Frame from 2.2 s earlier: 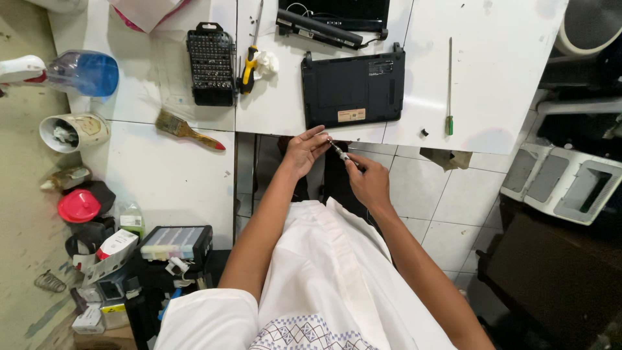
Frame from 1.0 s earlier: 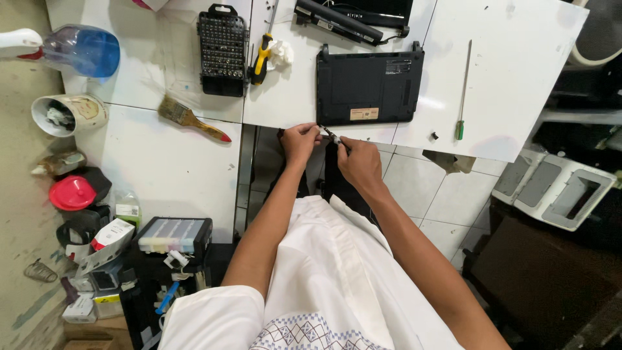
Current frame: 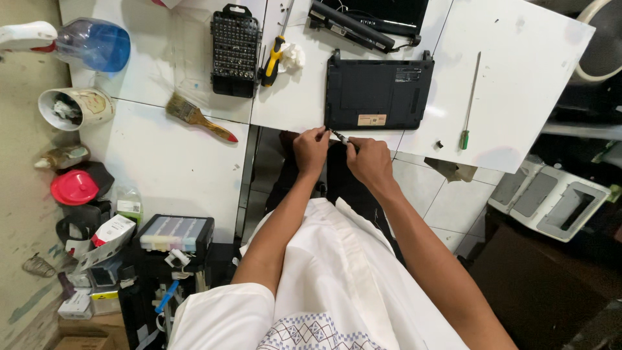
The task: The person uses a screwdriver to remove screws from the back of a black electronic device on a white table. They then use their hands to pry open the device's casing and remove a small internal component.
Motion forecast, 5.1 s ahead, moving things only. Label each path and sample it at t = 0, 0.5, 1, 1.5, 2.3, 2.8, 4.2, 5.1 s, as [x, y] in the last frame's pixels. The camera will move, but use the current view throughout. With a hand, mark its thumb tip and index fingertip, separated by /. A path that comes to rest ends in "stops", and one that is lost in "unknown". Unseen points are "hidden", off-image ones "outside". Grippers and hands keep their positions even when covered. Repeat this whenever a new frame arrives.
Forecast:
black and silver precision hand tool: [346, 141] [350, 140] [351, 142] [352, 143] [355, 142] [349, 144] [348, 139] [362, 147]
right hand: [353, 145]/[350, 141] [357, 147]/[353, 142] [358, 147]/[355, 141] [358, 148]/[355, 141] [362, 144]/[358, 140] [355, 149]/[352, 145] [352, 146]/[350, 140] [368, 155]/[365, 148]

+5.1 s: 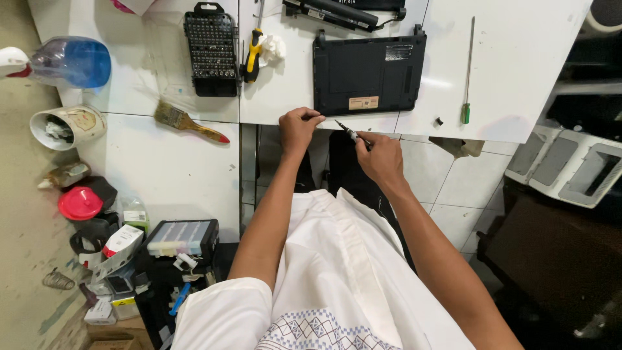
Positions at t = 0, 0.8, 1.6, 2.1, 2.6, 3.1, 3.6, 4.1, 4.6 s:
black and silver precision hand tool: [353, 134] [346, 131] [339, 125] [339, 124] [331, 117] [328, 116] [332, 119] [340, 124] [351, 120]
tiny black component: [312, 116] [315, 116] [314, 115] [313, 114] [312, 113] [312, 112] [312, 113] [322, 113] [329, 95]
left hand: [321, 118]/[318, 113] [320, 117]/[315, 113] [317, 116]/[314, 111] [317, 117]/[314, 112] [317, 116]/[314, 110] [319, 115]/[316, 108] [313, 112]/[315, 108] [322, 110]/[324, 108] [326, 94]/[330, 92]
right hand: [360, 142]/[357, 135] [353, 137]/[349, 130] [344, 130]/[341, 124] [346, 130]/[342, 123] [336, 122]/[332, 119] [336, 122]/[329, 122] [342, 124]/[334, 116] [350, 133]/[343, 124] [360, 133]/[357, 120]

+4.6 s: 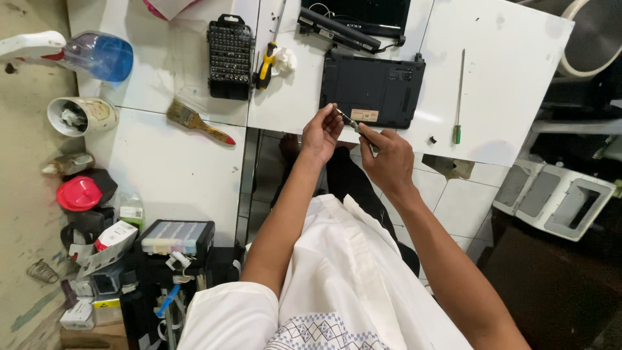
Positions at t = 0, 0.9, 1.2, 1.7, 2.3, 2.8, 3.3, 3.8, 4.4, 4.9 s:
black and silver precision hand tool: [356, 126] [362, 132] [363, 132] [361, 131] [364, 127] [360, 134] [368, 128] stops
tiny black component: [334, 107] [337, 109] [337, 108] [335, 104] [337, 99] [337, 108] [346, 100] [346, 102] [346, 109] [340, 109]
left hand: [332, 105]/[335, 105] [336, 109]/[339, 109] [335, 107]/[337, 107] [334, 103]/[338, 103] [335, 99]/[340, 98] [336, 105]/[333, 107] [343, 100]/[340, 90] [342, 102]/[345, 95] [344, 108]/[347, 104] [335, 104]/[345, 104]
right hand: [364, 138]/[361, 127] [365, 141]/[365, 127] [368, 140]/[368, 127] [366, 140]/[365, 126] [366, 134]/[366, 120] [364, 142]/[364, 130] [372, 137]/[373, 123] [373, 138]/[375, 124] [378, 142]/[378, 130] [373, 141]/[373, 129]

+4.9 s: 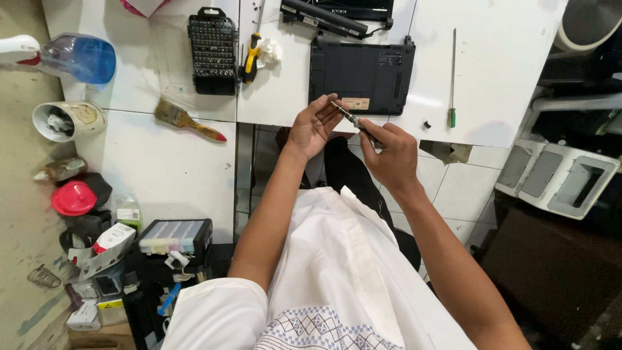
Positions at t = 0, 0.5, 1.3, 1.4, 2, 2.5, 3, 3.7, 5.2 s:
black and silver precision hand tool: [358, 123] [340, 120] [332, 120] [332, 120] [329, 117] [330, 117] [330, 116] [333, 118] [337, 121]
tiny black component: [329, 100] [320, 104] [308, 108] stops
left hand: [324, 96]/[335, 95] [309, 110]/[304, 107] [307, 112]/[306, 106] [309, 113]/[306, 107] [310, 117]/[307, 109] stops
right hand: [363, 132]/[362, 120] [347, 128]/[345, 122] [338, 126]/[335, 119] [338, 126]/[335, 119] [334, 125]/[331, 118] [335, 123]/[332, 116] [335, 123]/[332, 116] [338, 123]/[336, 116] [345, 127]/[340, 120]

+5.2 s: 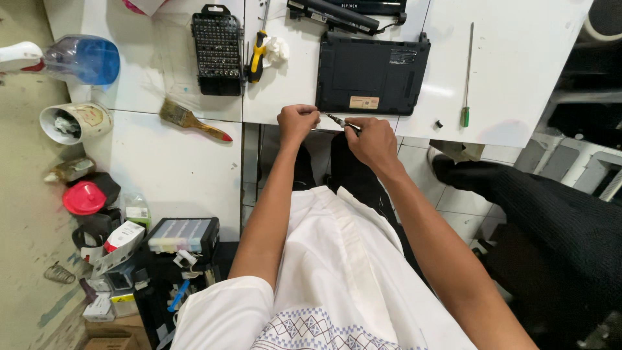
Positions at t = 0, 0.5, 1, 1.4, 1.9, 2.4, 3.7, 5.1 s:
black and silver precision hand tool: [343, 123] [337, 123] [337, 122] [339, 120] [341, 122] [340, 122] [344, 121] [353, 131]
left hand: [317, 116]/[316, 110] [315, 118]/[315, 110] [315, 118]/[315, 110] [317, 116]/[316, 110] [318, 114]/[318, 111] [316, 113]/[317, 109] [319, 102]/[322, 105] [321, 108]/[325, 108]
right hand: [351, 130]/[346, 122] [344, 130]/[340, 122] [343, 130]/[340, 123] [346, 129]/[343, 122] [347, 129]/[344, 122] [347, 129]/[344, 121] [351, 130]/[348, 118] [359, 140]/[358, 129]

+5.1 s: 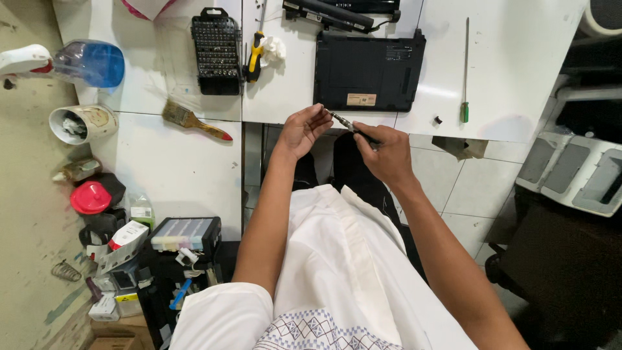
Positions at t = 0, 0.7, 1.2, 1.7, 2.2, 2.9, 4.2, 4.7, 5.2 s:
black and silver precision hand tool: [350, 126] [355, 127] [355, 129] [348, 135] [341, 121] [330, 113] stops
tiny black component: [323, 107] [330, 108] [333, 114] [324, 121] [318, 115] [310, 107] stops
left hand: [320, 106]/[324, 106] [328, 106]/[331, 108] [332, 111]/[333, 113] [324, 116]/[325, 120] [310, 113]/[308, 112] [312, 111]/[311, 110] stops
right hand: [356, 135]/[355, 124] [360, 136]/[359, 125] [363, 138]/[359, 128] [354, 141]/[350, 128] [347, 127]/[344, 120] [336, 119]/[334, 113] [333, 115]/[330, 109] [335, 115]/[332, 110] [336, 119]/[332, 114]

